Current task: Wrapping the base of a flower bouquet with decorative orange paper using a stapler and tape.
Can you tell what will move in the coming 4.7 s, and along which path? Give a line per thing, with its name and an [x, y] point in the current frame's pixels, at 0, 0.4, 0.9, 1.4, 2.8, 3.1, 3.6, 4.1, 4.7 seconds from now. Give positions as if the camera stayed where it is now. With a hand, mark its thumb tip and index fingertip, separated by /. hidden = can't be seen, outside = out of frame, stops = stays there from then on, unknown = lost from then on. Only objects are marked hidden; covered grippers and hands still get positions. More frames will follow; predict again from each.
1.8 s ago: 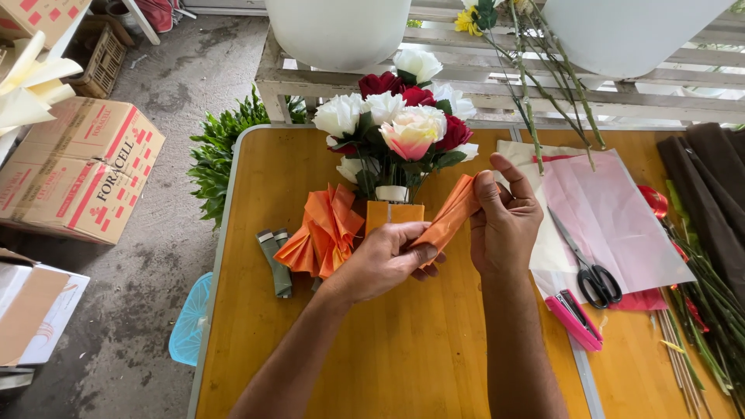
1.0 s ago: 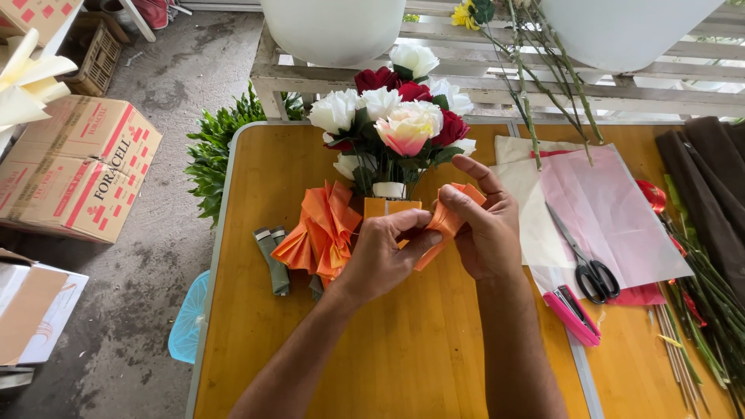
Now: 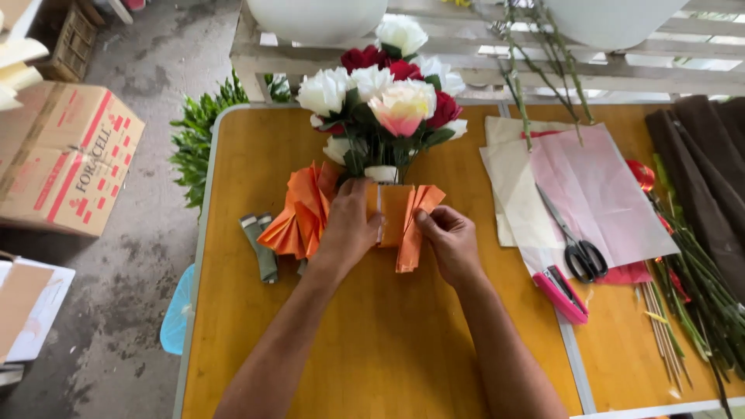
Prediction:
flower bouquet in orange box base: [384, 122] [397, 135] stops
pleated orange paper piece: [416, 225] [428, 226] [425, 225] [425, 225] [425, 204] stops
left hand: [382, 218]/[372, 179] [413, 225]/[388, 172] [407, 219]/[395, 170] [412, 176]/[410, 171] [414, 223]/[417, 205] [419, 233]/[422, 214] [423, 237]/[424, 216] stops
right hand: [411, 210]/[417, 220] [431, 208]/[436, 220] [429, 206]/[432, 221] [424, 208]/[429, 222] [425, 196]/[426, 211] [424, 195]/[425, 209] [438, 194]/[430, 210] [426, 211]/[434, 191] [448, 206]/[460, 184]

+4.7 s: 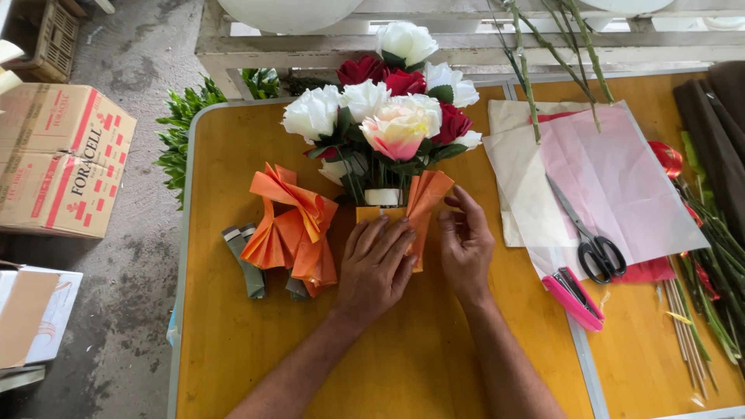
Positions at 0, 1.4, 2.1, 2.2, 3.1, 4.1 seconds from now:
pleated orange paper piece: [423, 213] [415, 212] [420, 216] [419, 214] [430, 196] [430, 192]
pleated orange paper piece: [293, 196] [293, 196] [293, 191] [290, 191] [404, 236] [403, 239]
left hand: [417, 254]/[416, 230] [419, 253]/[406, 231] [285, 211]/[273, 173] [280, 211]/[264, 171] [391, 252]/[392, 228] [389, 236]/[395, 226]
right hand: [445, 213]/[457, 188] [412, 230]/[424, 205] [411, 231]/[427, 205] [409, 231]/[424, 206] [415, 234]/[426, 209] [428, 225]/[422, 217]

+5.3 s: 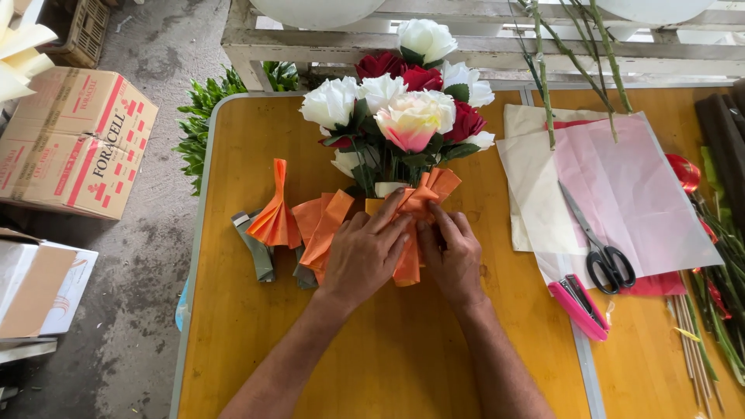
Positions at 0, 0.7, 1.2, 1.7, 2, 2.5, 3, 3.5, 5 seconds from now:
pleated orange paper piece: [440, 186] [440, 187] [441, 185] [439, 183] [439, 183] [438, 187] [428, 204] stops
pleated orange paper piece: [410, 230] [411, 231] [415, 232] [412, 233] [411, 233] [403, 231] [292, 193] [308, 197] [308, 197]
left hand: [405, 231]/[410, 215] [408, 234]/[420, 221] [408, 237]/[423, 220] [404, 238]/[417, 220] [408, 242]/[418, 227] [398, 251]/[407, 228] [298, 215]/[296, 195] [413, 244]/[413, 234] [418, 243]/[422, 230]
right hand: [421, 223]/[429, 203] [432, 217]/[432, 204] [436, 213]/[439, 199] [432, 218]/[440, 203] [430, 217]/[435, 201] [421, 218]/[429, 202] [420, 218]/[429, 201] [419, 221]/[430, 203] [432, 212]/[449, 188]

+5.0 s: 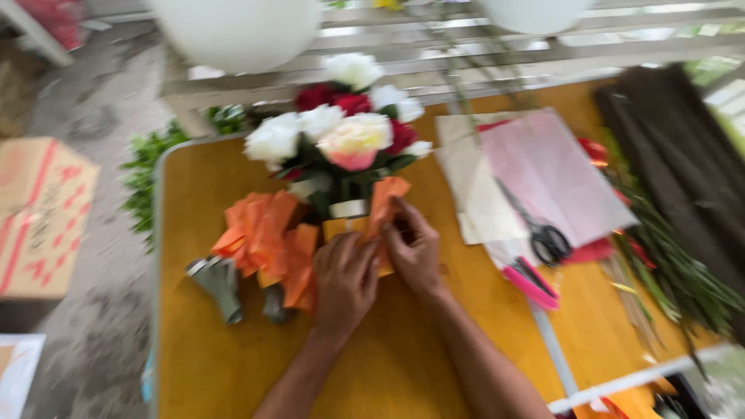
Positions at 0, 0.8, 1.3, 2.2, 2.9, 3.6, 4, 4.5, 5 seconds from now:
flower bouquet in orange box base: [341, 151] [341, 151] [341, 151] [341, 151] [341, 151] [336, 154] [366, 153] [247, 129] outside
pleated orange paper piece: [384, 215] [389, 219] [381, 221] [385, 220] [387, 217] [380, 220] [414, 226] [328, 234] [131, 203]
left hand: [376, 255]/[378, 242] [377, 257]/[379, 246] [374, 259]/[376, 244] [375, 259]/[378, 246] [376, 257]/[379, 244] [365, 255]/[366, 248] [400, 267]/[332, 212] [326, 244]/[298, 214] [122, 236]/[91, 218]
right hand: [386, 224]/[397, 199] [398, 242]/[397, 224] [385, 278]/[379, 265] [387, 276]/[384, 267] [386, 277]/[384, 266] [363, 238]/[368, 229] [394, 247]/[401, 230] [326, 281]/[346, 212] [375, 369]/[375, 342]

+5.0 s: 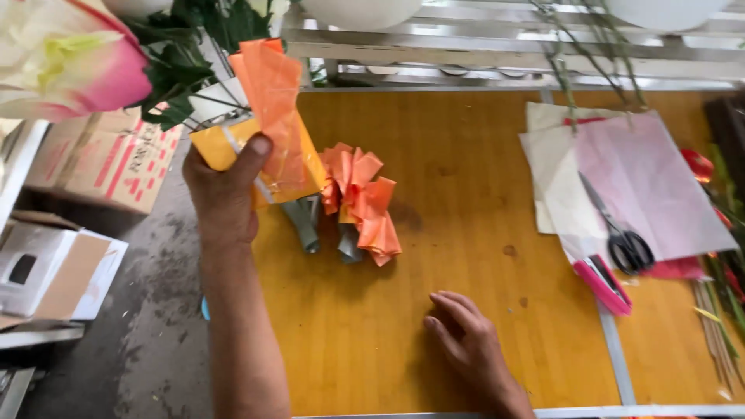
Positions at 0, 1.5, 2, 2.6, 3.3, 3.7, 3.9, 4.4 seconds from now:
flower bouquet in orange box base: [175, 70] [382, 75] [373, 89] [294, 112] [418, 82] [433, 88] [390, 74] [450, 118]
pleated orange paper piece: [275, 114] [413, 167] [423, 164] [344, 122] [461, 187] [476, 179] [448, 153] [495, 200]
pink stapler: [602, 285] [602, 285] [586, 279] [660, 283] stops
black-handled scissors: [616, 233] [580, 223] [597, 233] stops
translucent pink paper sheet: [634, 186] [598, 175] [604, 188] stops
left hand: [265, 139]/[241, 121] [399, 177]/[383, 159] [405, 176]/[385, 155] [320, 143]/[303, 132] [419, 203]/[410, 174] [453, 185]/[423, 163] [441, 171]/[408, 156] [491, 206]/[454, 193]
right hand: [430, 320]/[433, 298] [615, 193]/[630, 184] [568, 286]/[579, 261] [652, 286]/[669, 268] [467, 233]/[473, 224] [483, 234]/[483, 218] [478, 236]/[480, 219] [500, 243]/[516, 215]

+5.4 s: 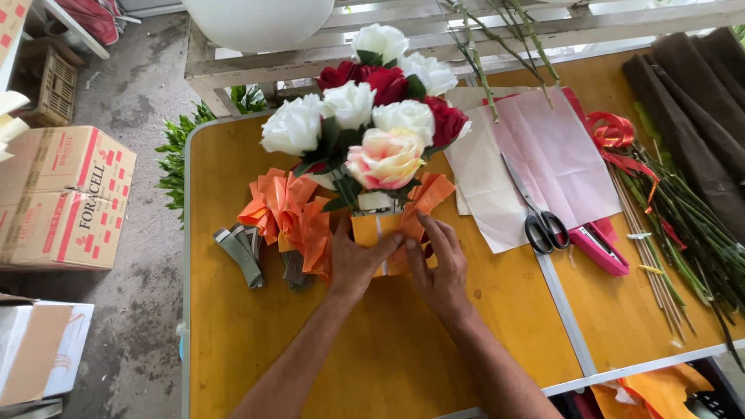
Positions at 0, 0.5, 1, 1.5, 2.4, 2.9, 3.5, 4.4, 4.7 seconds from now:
flower bouquet in orange box base: [367, 145] [355, 164] [358, 161] [350, 158] [357, 154] [358, 159] [361, 160] [343, 159] [360, 168]
pleated orange paper piece: [421, 209] [425, 214] [422, 214] [420, 216] [416, 229] [417, 234] [421, 236] [410, 226] [415, 227]
blue tape dispenser: hidden hidden hidden hidden outside outside outside [488, 201] [487, 203]
left hand: [407, 241]/[375, 212] [401, 268]/[379, 228] [396, 258]/[370, 219] [398, 257]/[364, 220] [395, 253]/[363, 222] [402, 253]/[374, 225] [399, 257]/[366, 221] [395, 249]/[361, 217] [396, 249]/[373, 228]
right hand: [413, 241]/[422, 213] [409, 247]/[430, 218] [407, 249]/[428, 219] [408, 248]/[425, 218] [668, 244]/[693, 240] outside outside [483, 239]/[522, 214] [484, 271]/[504, 248]

